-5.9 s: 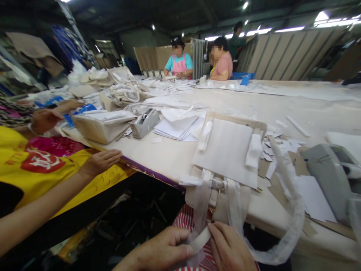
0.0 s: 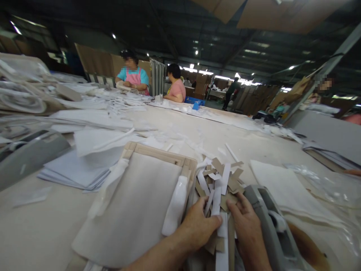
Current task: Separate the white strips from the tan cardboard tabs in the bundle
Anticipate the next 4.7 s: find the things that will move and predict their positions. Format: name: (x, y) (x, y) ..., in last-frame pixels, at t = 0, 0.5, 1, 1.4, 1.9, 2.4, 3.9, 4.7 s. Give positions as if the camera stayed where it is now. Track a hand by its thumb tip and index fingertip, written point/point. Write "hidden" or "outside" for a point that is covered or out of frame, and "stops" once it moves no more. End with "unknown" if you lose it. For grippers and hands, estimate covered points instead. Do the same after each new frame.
pile of white and tan cardboard strips: (219, 203) (219, 208) (221, 189) stops
small bundle of white and tan strips: hidden (208, 202) (220, 209) (226, 206) (224, 206) (219, 213) (220, 212) (214, 217)
left hand: (220, 218)/(216, 199) (209, 205)/(212, 200) (214, 210)/(226, 203) (224, 214)/(229, 202) (228, 218)/(229, 209) (217, 208)/(224, 201) (231, 216)/(227, 206) (227, 217)/(225, 210)
right hand: (228, 200)/(235, 192) (232, 203)/(238, 193) (234, 204)/(238, 194) (239, 206)/(241, 194) (237, 205)/(238, 196) (232, 205)/(239, 192) (233, 211)/(228, 205) (231, 212)/(226, 205)

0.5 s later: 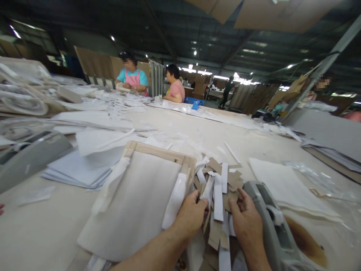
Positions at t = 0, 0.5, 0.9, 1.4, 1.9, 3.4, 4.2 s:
pile of white and tan cardboard strips: (218, 203) (219, 184) stops
small bundle of white and tan strips: (208, 197) (219, 203) (224, 200) (222, 201) (218, 207) (218, 205) (213, 210)
left hand: (208, 199)/(212, 195) (213, 204)/(224, 197) (223, 208)/(227, 196) (226, 211)/(227, 203) (215, 202)/(223, 195) (228, 208)/(225, 200) (225, 209)/(223, 204)
right hand: (231, 198)/(237, 189) (232, 198)/(237, 189) (237, 199)/(239, 189) (235, 199)/(236, 190) (230, 199)/(237, 187) (231, 204)/(226, 199) (229, 205)/(225, 200)

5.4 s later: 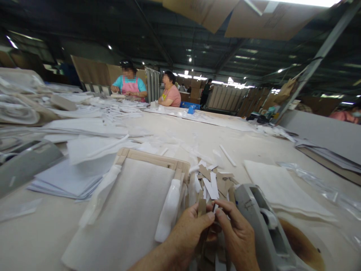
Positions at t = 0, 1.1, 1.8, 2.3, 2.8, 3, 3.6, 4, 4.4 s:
small bundle of white and tan strips: (206, 212) hidden (217, 197) (193, 203) (202, 205) (203, 207) (208, 205) (206, 201) (205, 197)
left hand: (216, 213)/(216, 208) (219, 266)/(212, 240) (203, 212)/(205, 216) (193, 186)/(200, 186) (214, 209)/(215, 212) (213, 215)/(215, 207) (212, 204)/(211, 207) (204, 196)/(206, 202) (203, 195)/(201, 202)
right hand: (220, 211)/(216, 205) (226, 200)/(223, 195) (226, 185)/(225, 183) (201, 207)/(197, 210) (216, 203)/(212, 191) (205, 209)/(204, 199) (216, 204)/(218, 195) (215, 206)/(216, 205) (213, 211)/(213, 212)

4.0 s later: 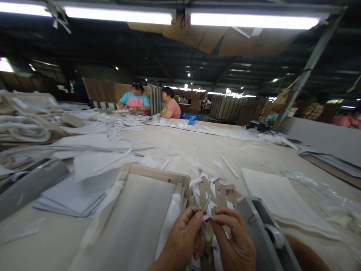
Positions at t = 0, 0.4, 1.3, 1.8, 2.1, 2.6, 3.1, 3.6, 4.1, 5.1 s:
small bundle of white and tan strips: (206, 217) (205, 213) (179, 244) (186, 237) (185, 252) (187, 233) (192, 216) (196, 211) (197, 206) (202, 216)
left hand: (203, 212)/(206, 218) (203, 211)/(202, 218) (196, 210)/(199, 219) (202, 222)/(203, 224) (203, 250)/(202, 238) (206, 225)/(206, 222) (205, 221)/(206, 217) (210, 221)/(216, 214) (198, 204)/(207, 216) (203, 224)/(211, 231)
right hand: (216, 222)/(216, 221) (214, 227)/(213, 229) (242, 197)/(238, 185) outside unknown

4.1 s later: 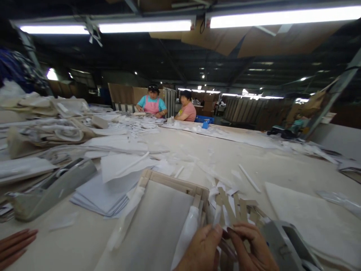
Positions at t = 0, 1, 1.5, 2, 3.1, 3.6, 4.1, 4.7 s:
pile of white and tan cardboard strips: (232, 211) (232, 211) (232, 211) (232, 211) (232, 211) (232, 211) (238, 249) (240, 256)
small bundle of white and tan strips: (219, 224) (225, 235) (228, 236) (214, 244) (222, 243) hidden hidden (226, 243)
left hand: (221, 224)/(230, 237) (227, 246)/(235, 254) (230, 237)/(239, 254) (222, 225)/(225, 235) (226, 231)/(228, 230) outside/(235, 255) (221, 265)/(218, 244) (220, 260)/(230, 253)
right hand: (232, 234)/(234, 233) (246, 232)/(239, 221) (241, 238)/(240, 240) (268, 228)/(264, 221) (238, 234)/(232, 218) (252, 233)/(249, 217) (245, 235)/(241, 224) (247, 237)/(240, 221)

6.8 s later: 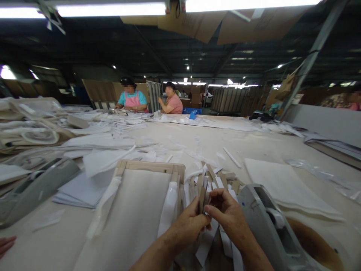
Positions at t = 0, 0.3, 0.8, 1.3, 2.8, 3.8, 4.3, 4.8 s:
small bundle of white and tan strips: (202, 198) (202, 198) (201, 196) (200, 197) (200, 194) (201, 206) (202, 203) hidden
left hand: (210, 218)/(214, 206) (209, 207)/(211, 202) (208, 206)/(210, 204) (204, 201)/(207, 203) (207, 206)/(209, 195) (203, 201)/(207, 199) (213, 213)/(212, 211) unknown
right hand: (206, 206)/(212, 197) (210, 200)/(215, 193) (213, 200)/(215, 192) (215, 203)/(213, 190) (216, 201)/(216, 192) (220, 193)/(218, 191) (219, 192)/(220, 194) (214, 193)/(217, 194)

